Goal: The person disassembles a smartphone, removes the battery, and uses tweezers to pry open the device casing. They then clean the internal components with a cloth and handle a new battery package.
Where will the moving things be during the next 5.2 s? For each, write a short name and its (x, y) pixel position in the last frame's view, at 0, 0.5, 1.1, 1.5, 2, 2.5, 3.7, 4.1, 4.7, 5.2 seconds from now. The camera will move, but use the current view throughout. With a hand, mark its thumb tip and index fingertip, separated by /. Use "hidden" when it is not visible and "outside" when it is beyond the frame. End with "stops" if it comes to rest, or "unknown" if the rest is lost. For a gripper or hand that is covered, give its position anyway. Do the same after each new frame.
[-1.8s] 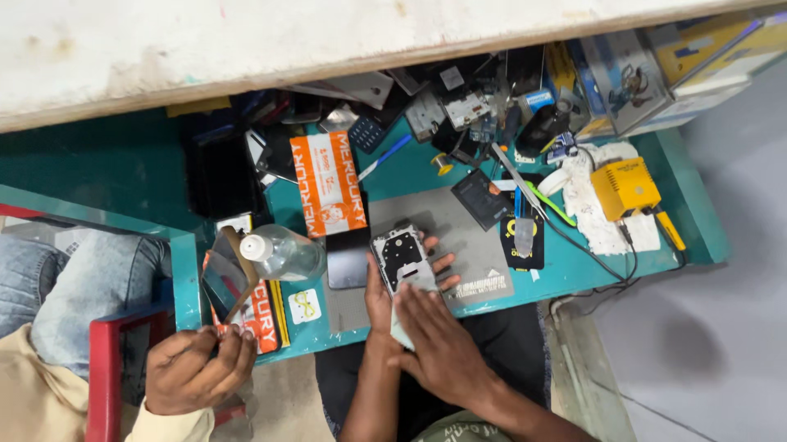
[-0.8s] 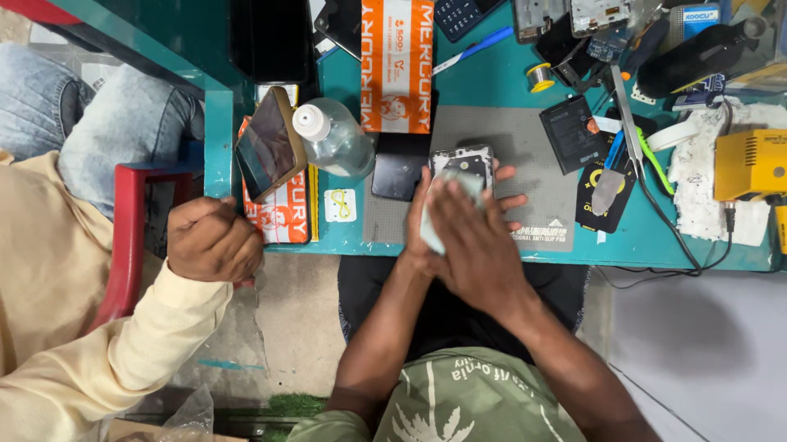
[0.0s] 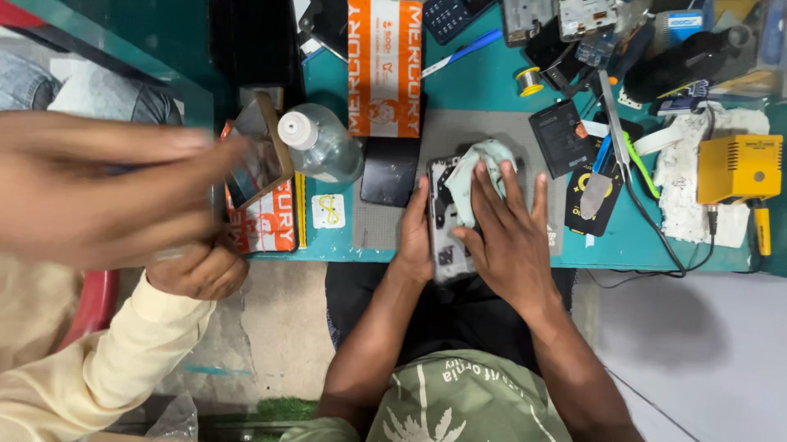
opened smartphone chassis: (453, 221) (455, 205) (447, 220) (448, 220) (443, 223) (448, 236) (456, 226) (456, 228) (455, 231) (512, 231)
pale green cleaning cloth: (480, 176) (464, 249) (466, 173) (470, 172) (466, 182) (460, 178) (507, 199) (494, 196) (480, 196) (543, 201)
left hand: (421, 178)/(465, 169) (416, 168)/(481, 157) (437, 189)/(472, 174) (427, 189)/(470, 183) (439, 196)/(470, 178) (433, 187)/(465, 179) (422, 187)/(487, 198) (422, 193)/(471, 173) (420, 196)/(460, 199) (523, 260)/(515, 203)
right hand: (451, 230)/(472, 174) (446, 301)/(457, 265) (431, 225)/(460, 186) (444, 216)/(469, 203) (443, 219)/(468, 177) (458, 211)/(474, 179) (502, 204)/(510, 191) (491, 192)/(504, 179) (480, 197)/(488, 183) (531, 218)/(528, 201)

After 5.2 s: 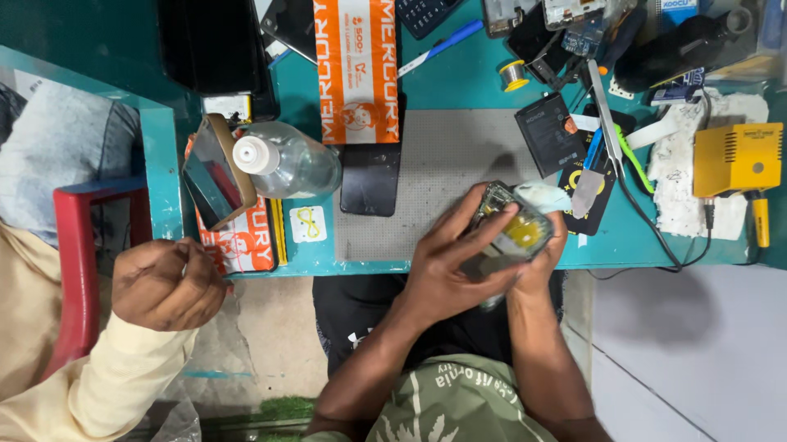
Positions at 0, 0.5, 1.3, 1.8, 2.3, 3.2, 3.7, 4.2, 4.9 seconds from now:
opened smartphone chassis: (508, 236) (516, 232) (461, 238) (448, 232) (438, 237) (443, 254) (441, 246) stops
pale green cleaning cloth: (542, 198) (552, 193) (544, 196) (494, 200) (465, 205) (542, 227) (487, 203) (478, 200) (478, 203)
left hand: (519, 271)/(509, 212) (540, 267)/(526, 202) (433, 218)/(503, 191) (420, 207)/(475, 201) (417, 206)/(461, 198) (412, 217)/(502, 197) (414, 211)/(472, 205) (423, 212)/(470, 208) (426, 206)/(467, 206)
right hand: (529, 216)/(525, 198) (564, 225)/(530, 198) (533, 203)/(523, 188) (491, 204)/(499, 184) (479, 223)/(474, 196) (557, 239)/(545, 210) (478, 224)/(482, 204) (477, 216)/(484, 202) (479, 216)/(485, 209)

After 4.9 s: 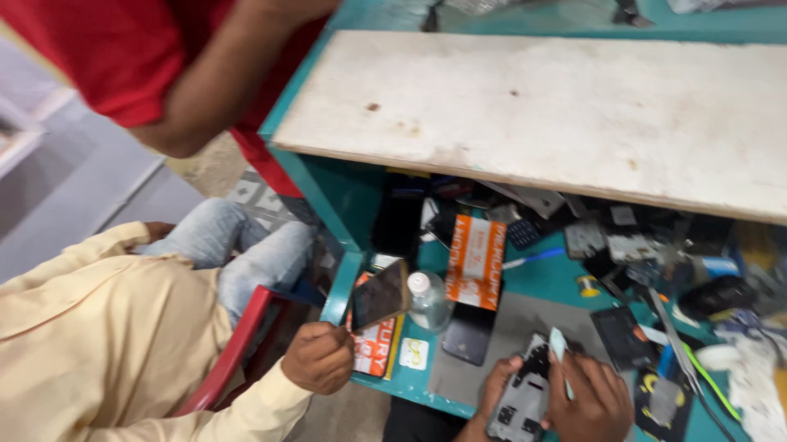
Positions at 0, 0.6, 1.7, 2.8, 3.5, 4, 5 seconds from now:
opened smartphone chassis: (523, 394) (530, 389) (522, 378) (523, 390) (523, 388) (523, 383) (519, 380)
pale green cleaning cloth: (558, 349) (565, 349) outside (556, 350) (550, 346) (568, 351) (548, 340)
left hand: (514, 356)/(548, 365) (523, 354)/(553, 362) (505, 343)/(565, 343) (514, 353)/(551, 360) (512, 355)/(551, 361) (507, 353)/(554, 363) (507, 352)/(544, 359)
right hand: (559, 359)/(564, 354) (563, 370)/(563, 359) outside (551, 369)/(560, 355) (555, 366)/(555, 351) (566, 359)/(569, 352) (547, 354)/(549, 344)

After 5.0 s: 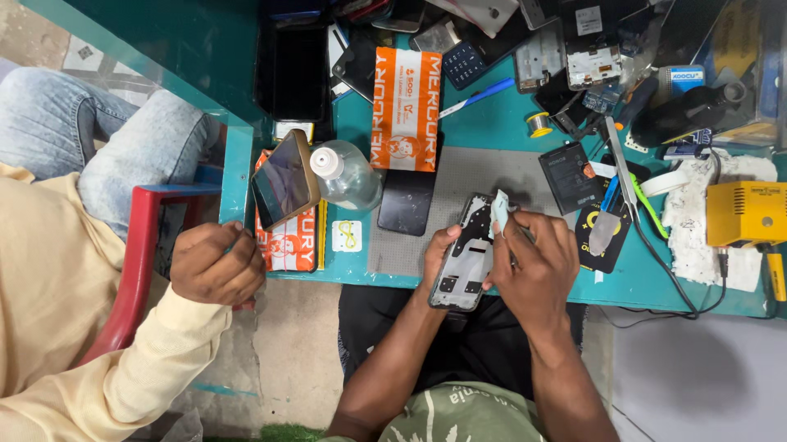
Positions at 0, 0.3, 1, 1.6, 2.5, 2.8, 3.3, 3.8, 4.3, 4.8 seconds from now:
pale green cleaning cloth: (499, 214) (498, 212) (502, 209) (499, 217) (506, 207) (499, 215) (510, 211) (486, 205) (545, 198) (544, 109)
left hand: (453, 228)/(493, 229) (453, 227)/(491, 230) (452, 227)/(492, 230) (454, 232)/(496, 232) (463, 221)/(496, 232) (453, 232)/(496, 235) (442, 225)/(494, 226) (443, 227)/(481, 228) (441, 222)/(497, 205) (455, 235)/(486, 200)
right hand: (498, 230)/(501, 218) (499, 227)/(503, 215) (503, 227)/(503, 216) (502, 231)/(505, 219) (515, 227)/(516, 219) (505, 229)/(507, 219) (512, 221)/(515, 212) (495, 231)/(490, 208) (551, 204)/(562, 177) (499, 271)/(504, 240)

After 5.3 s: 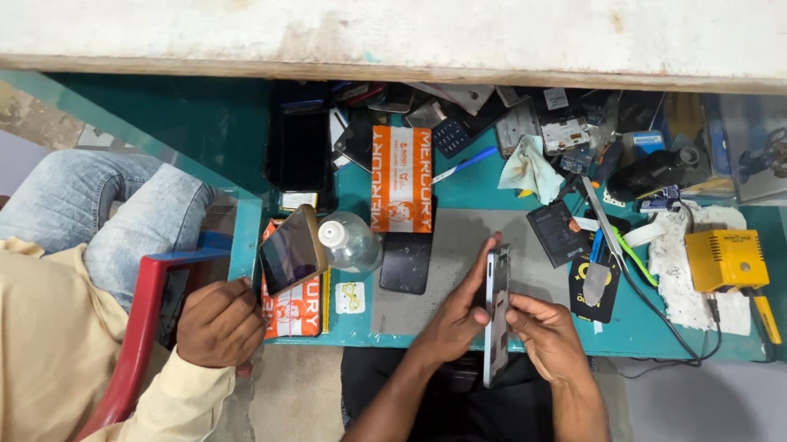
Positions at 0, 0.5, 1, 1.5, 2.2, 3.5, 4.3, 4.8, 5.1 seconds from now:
opened smartphone chassis: (497, 314) (494, 310) (492, 295) (500, 285) (531, 277) (540, 281) (556, 273) (513, 245) (504, 253)
left hand: (486, 322)/(485, 238) (492, 375)/(470, 237) (496, 372)/(486, 241) (512, 356)/(485, 228) (521, 303)/(486, 210) (499, 249)/(509, 246) (445, 263)/(445, 245) (422, 278)/(421, 262) (442, 220)/(416, 188)
right hand: (510, 314)/(501, 295) (504, 311)/(492, 298) (499, 302)/(488, 291) (501, 292)/(489, 276) (576, 291)/(510, 274) (588, 305)/(512, 279) (571, 300)/(533, 271) (487, 282)/(523, 241) (478, 282)/(511, 250)

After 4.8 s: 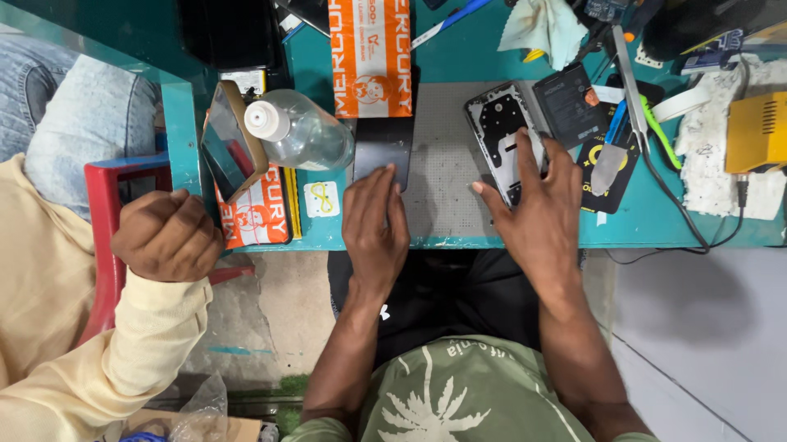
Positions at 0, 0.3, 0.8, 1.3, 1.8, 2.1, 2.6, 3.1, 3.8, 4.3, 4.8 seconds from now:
opened smartphone chassis: (507, 141) (495, 152) (495, 152) (500, 161) stops
orange and white Mercury battery packet: (370, 52) (370, 52) (369, 27) (418, 66) (429, 110) (415, 127) (419, 145) (420, 130) (426, 158) (415, 218) (455, 269)
left hand: (393, 187)/(390, 168) (418, 109)/(379, 65) (405, 78)/(349, 16) (435, 113)/(402, 48) (457, 160)/(421, 103) (453, 171)/(411, 121) (402, 193)/(407, 151) (465, 132)/(375, 74) (420, 138)/(401, 122) (418, 227)/(403, 203) (481, 334)/(481, 204)
right hand: (475, 188)/(523, 133) (465, 187)/(508, 146) (470, 190)/(531, 144) (582, 193)/(614, 170) (487, 233)/(494, 203) (488, 225)/(478, 211) (489, 228)/(491, 218) (503, 235)/(512, 224) (468, 243)/(469, 239) (491, 226)/(494, 223) (497, 301)/(511, 304)

